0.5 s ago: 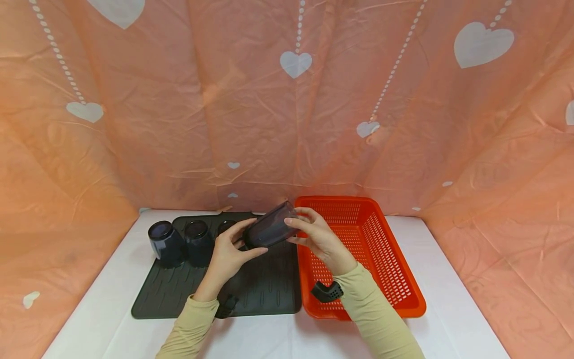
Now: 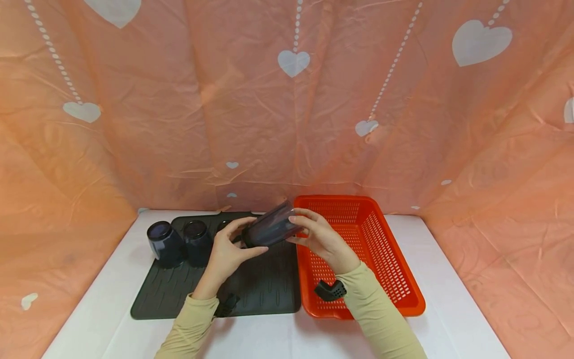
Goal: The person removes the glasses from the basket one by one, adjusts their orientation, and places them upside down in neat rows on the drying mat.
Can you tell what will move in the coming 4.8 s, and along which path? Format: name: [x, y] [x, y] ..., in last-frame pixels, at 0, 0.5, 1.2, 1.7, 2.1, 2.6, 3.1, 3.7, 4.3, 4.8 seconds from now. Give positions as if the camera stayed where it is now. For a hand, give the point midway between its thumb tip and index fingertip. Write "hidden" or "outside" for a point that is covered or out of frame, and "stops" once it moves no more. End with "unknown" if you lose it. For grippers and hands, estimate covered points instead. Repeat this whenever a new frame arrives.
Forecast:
dark translucent drinking glass: [271, 225] [270, 226] [271, 227] [271, 228] [269, 228] [267, 228] [263, 228] [258, 229] [254, 231] [253, 230]
left hand: [257, 233] [256, 233] [257, 233] [256, 232] [253, 232] [250, 233] [245, 233] stops
right hand: [287, 215] [285, 216] [285, 217] [288, 220] [289, 220] [294, 215] [300, 211] [310, 210] [321, 211] [323, 212]

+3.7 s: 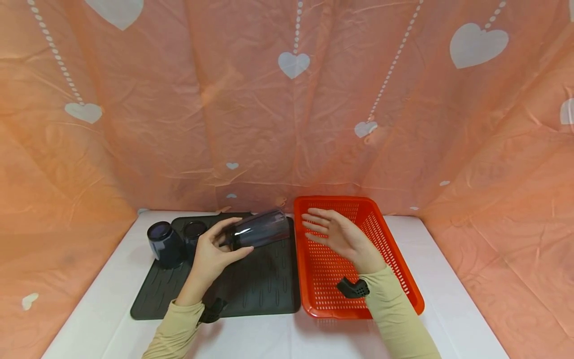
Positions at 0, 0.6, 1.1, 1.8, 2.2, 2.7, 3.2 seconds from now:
left hand: [243, 234] [239, 233] [242, 231] [245, 233] [248, 232] [252, 231] [255, 231]
right hand: [310, 210] [320, 212] [323, 212] [331, 212] stops

